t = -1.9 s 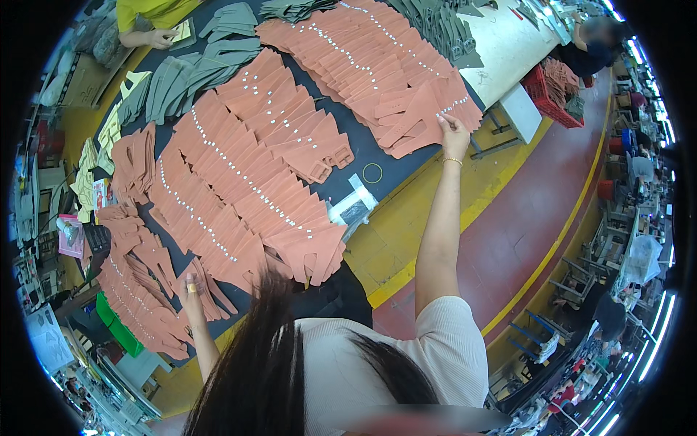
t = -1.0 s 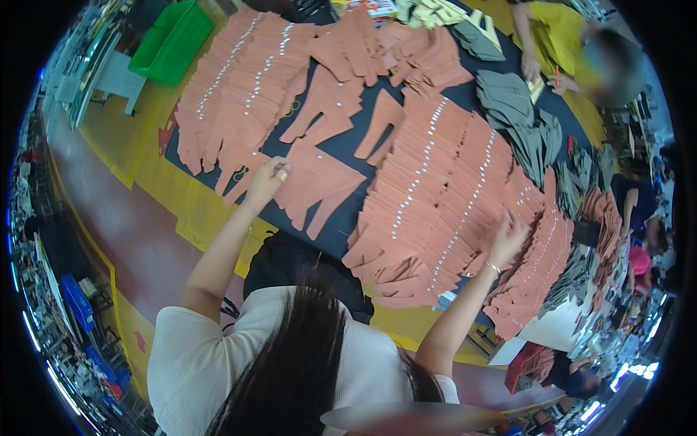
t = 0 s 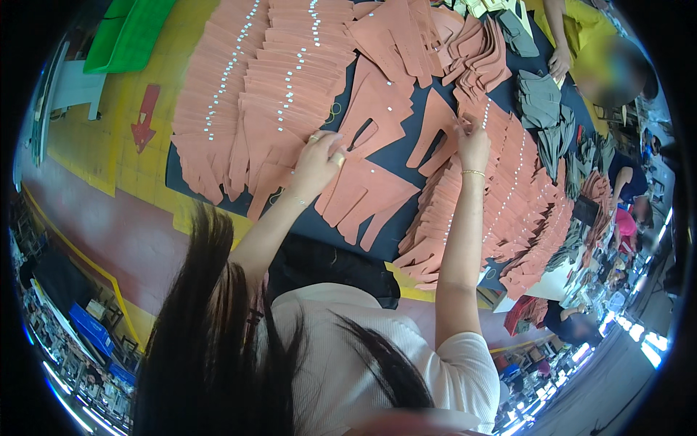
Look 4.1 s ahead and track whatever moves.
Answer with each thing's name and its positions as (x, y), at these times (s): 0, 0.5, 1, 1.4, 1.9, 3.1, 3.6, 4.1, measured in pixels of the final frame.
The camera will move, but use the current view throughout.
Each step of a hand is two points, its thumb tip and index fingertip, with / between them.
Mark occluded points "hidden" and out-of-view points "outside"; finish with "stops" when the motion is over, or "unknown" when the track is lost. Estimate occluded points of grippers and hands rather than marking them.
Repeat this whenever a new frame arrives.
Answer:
salmon slotted fabric piece: (438, 125) (454, 145) (375, 115) (387, 119) (372, 112) (363, 121) (368, 126) (371, 129)
salmon slotted fabric piece: hidden hidden hidden hidden hidden hidden (386, 88) (441, 134)
left hand: (342, 147)/(338, 135) (354, 127)/(343, 108) (345, 141)/(340, 116) (360, 154)/(369, 138) (349, 137)/(346, 117) (342, 135)/(334, 136) (347, 136)/(338, 134) (359, 165)/(348, 136)
right hand: (457, 124)/(463, 118) (482, 159)/(480, 151) (398, 118)/(404, 104) (410, 116)/(407, 105) (397, 104)/(399, 98) (384, 113)/(389, 110) (414, 99)/(418, 103) (477, 151)/(473, 141)

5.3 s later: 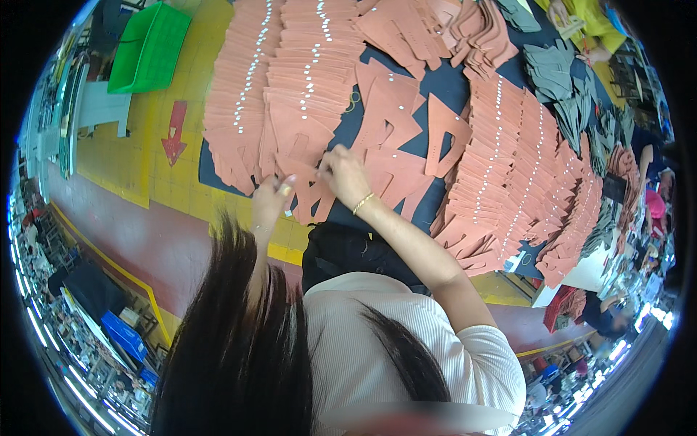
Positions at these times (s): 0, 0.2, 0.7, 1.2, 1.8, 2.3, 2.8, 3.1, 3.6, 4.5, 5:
salmon slotted fabric piece: (310, 191) (302, 197) (542, 241) (553, 259) (541, 250) (546, 257) (552, 269) stops
salmon slotted fabric piece: (387, 116) (387, 116) (387, 116) (387, 116) (387, 116) (387, 116) (387, 116) (386, 113) (376, 108) (367, 123) (276, 162)
salmon slotted fabric piece: hidden hidden hidden hidden hidden hidden hidden hidden (386, 90) (393, 81) (386, 185)
salmon slotted fabric piece: hidden hidden hidden hidden hidden hidden hidden hidden hidden (368, 114) (248, 127)
left hand: (290, 180)/(282, 191) (261, 168)/(258, 189) (388, 139)/(370, 149) (450, 168)/(426, 169) (445, 177)/(425, 176) (343, 161)/(337, 161) (357, 103)/(339, 93) (366, 114)/(345, 94) (369, 116)/(358, 105) (336, 138)/(333, 130) (255, 153)/(255, 154)
right hand: (321, 173)/(326, 171) (331, 211)/(337, 209) (533, 259)/(538, 260) (553, 268)/(553, 269) (546, 263)/(545, 264) (554, 262)/(556, 265) (468, 139)/(472, 128) (412, 96)/(417, 83) (412, 123)/(403, 116) (411, 85)/(411, 80) (404, 170)/(404, 167)

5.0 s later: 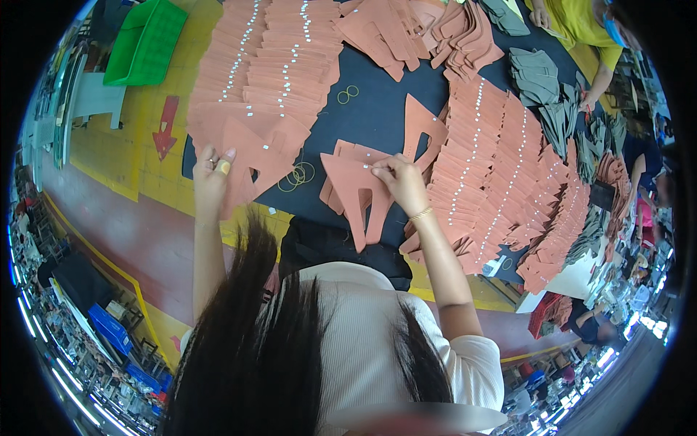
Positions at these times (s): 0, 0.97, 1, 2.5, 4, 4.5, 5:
salmon slotted fabric piece: (251, 158) (266, 191) (268, 190) (436, 195) (313, 184) (278, 169) (295, 166)
salmon slotted fabric piece: (357, 183) (368, 178) (369, 178) (536, 267) (537, 276) stops
salmon slotted fabric piece: (227, 123) (248, 151) (249, 150) (451, 141) (299, 125) (276, 119) (299, 118)
left hand: (232, 149)/(232, 149) (248, 177)/(247, 170) (247, 178)/(245, 170) (435, 174)/(431, 147) (289, 162)/(289, 144) (259, 150)/(246, 125) (276, 145)/(266, 121)
right hand: (377, 169)/(377, 166) (382, 158)/(381, 155) (382, 158)/(381, 156) (529, 269)/(529, 268) (420, 105)/(415, 95) (396, 151)/(393, 145) (380, 167)/(380, 151)

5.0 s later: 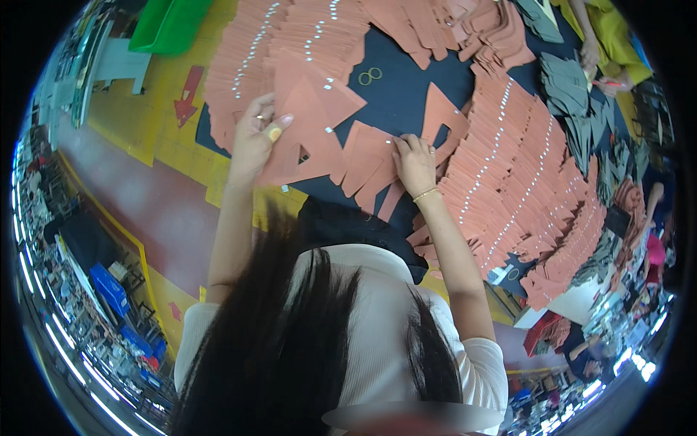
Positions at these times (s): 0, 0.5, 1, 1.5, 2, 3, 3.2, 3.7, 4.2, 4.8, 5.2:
salmon slotted fabric piece: (305, 140) (306, 131) (331, 111) (371, 94) (385, 108) (462, 177) (479, 190) (478, 190) (416, 148) (291, 135) (285, 115)
salmon slotted fabric piece: (379, 163) (379, 163) (334, 190) (362, 144) (363, 158) (538, 297) (542, 283) (535, 270) (536, 277) (541, 290) (541, 290)
salmon slotted fabric piece: hidden hidden hidden hidden hidden hidden hidden hidden (431, 209) (384, 174) (374, 176)
salmon slotted fabric piece: (316, 93) (313, 84) (329, 63) (373, 75) (381, 82) (484, 156) (501, 172) (498, 170) (436, 116) (298, 106) (288, 86)
left hand: (289, 116)/(282, 93) (289, 112)/(281, 90) (306, 99)/(297, 82) (334, 115)/(336, 91) (327, 119)/(343, 101) (457, 169)/(461, 149) (474, 189)/(479, 170) (473, 193)/(476, 169) (391, 160)/(389, 122) (268, 145)/(269, 126) (258, 123)/(264, 109)
right hand: (396, 154)/(397, 138) (399, 152)/(397, 144) (361, 179)/(360, 164) (395, 158)/(407, 135) (394, 168)/(404, 155) (532, 305)/(535, 304) (535, 289)/(537, 289) (532, 281)/(531, 281) (542, 281)/(544, 284) (400, 140)/(404, 128) (396, 165)/(394, 160)

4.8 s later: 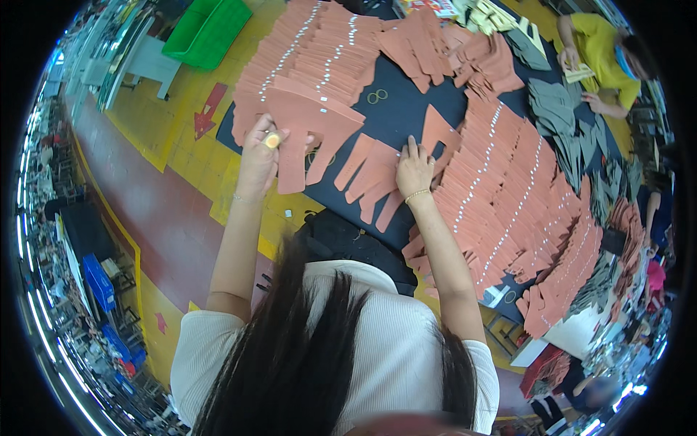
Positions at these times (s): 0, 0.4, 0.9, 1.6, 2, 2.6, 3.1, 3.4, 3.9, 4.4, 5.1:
salmon slotted fabric piece: (307, 125) (304, 109) (353, 103) (420, 153) hidden hidden hidden hidden hidden hidden hidden
salmon slotted fabric piece: (383, 174) (376, 165) (346, 119) (450, 190) (528, 275) (535, 297) (531, 294) (531, 302) (538, 310) stops
salmon slotted fabric piece: (316, 101) (310, 86) (361, 91) (437, 139) (439, 107) (488, 170) (487, 178) (438, 130) (339, 127) (313, 117) (310, 100)
salmon slotted fabric piece: (439, 132) (439, 132) (439, 132) (439, 132) (439, 132) (439, 132) (439, 132) (439, 132) (439, 132) (439, 132) (422, 125)
salmon slotted fabric piece: hidden hidden hidden hidden (396, 176) (396, 176) (396, 176) (396, 176) (395, 171) (375, 177) (417, 153)
salmon slotted fabric piece: (357, 158) (357, 158) (357, 158) (357, 158) (357, 158) (357, 158) (357, 158) (357, 158) (357, 158) (362, 156) (413, 141)
left hand: (287, 129)/(289, 115) (281, 113)/(287, 102) (328, 117)/(340, 114) (397, 154)/(409, 150) (424, 121)/(426, 114) (480, 168)/(492, 143) (481, 177)/(496, 140) (420, 134)/(408, 104) (318, 124)/(319, 124) (286, 116)/(289, 117) (287, 96)/(291, 97)
right hand: (401, 156)/(405, 145) (395, 172)/(394, 167) (381, 136)/(391, 116) (458, 191)/(465, 183) (514, 278)/(520, 279) (535, 308)/(533, 308) (532, 308)/(531, 310) (535, 312)/(535, 317) (437, 163)/(438, 155) (382, 151)/(381, 146) (436, 133)/(443, 130)

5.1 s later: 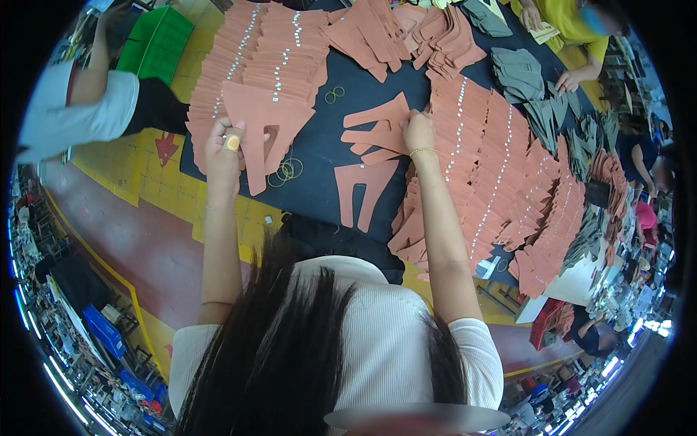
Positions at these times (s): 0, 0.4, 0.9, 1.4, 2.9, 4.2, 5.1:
salmon slotted fabric piece: (265, 120) (265, 121) (375, 88) (410, 258) (443, 272) (446, 179) (363, 185)
salmon slotted fabric piece: (386, 114) (383, 115) (379, 165) (428, 262) hidden hidden hidden
salmon slotted fabric piece: (384, 144) (386, 142) (381, 159) (437, 235) (486, 297) (527, 266) (529, 271)
salmon slotted fabric piece: (379, 134) (377, 134) (379, 170) (431, 258) hidden hidden hidden
left hand: (240, 122)/(244, 121) (241, 125)/(243, 119) (351, 103)/(365, 100) (415, 194)/(437, 205) (449, 227)/(454, 253) (435, 179)/(434, 167) (342, 187)/(344, 189)
right hand: (401, 120)/(408, 116) (407, 118)/(410, 116) (415, 154)/(418, 143) (457, 237)/(470, 225) (481, 290)/(485, 285) (529, 269)/(533, 270) (378, 163)/(379, 161)

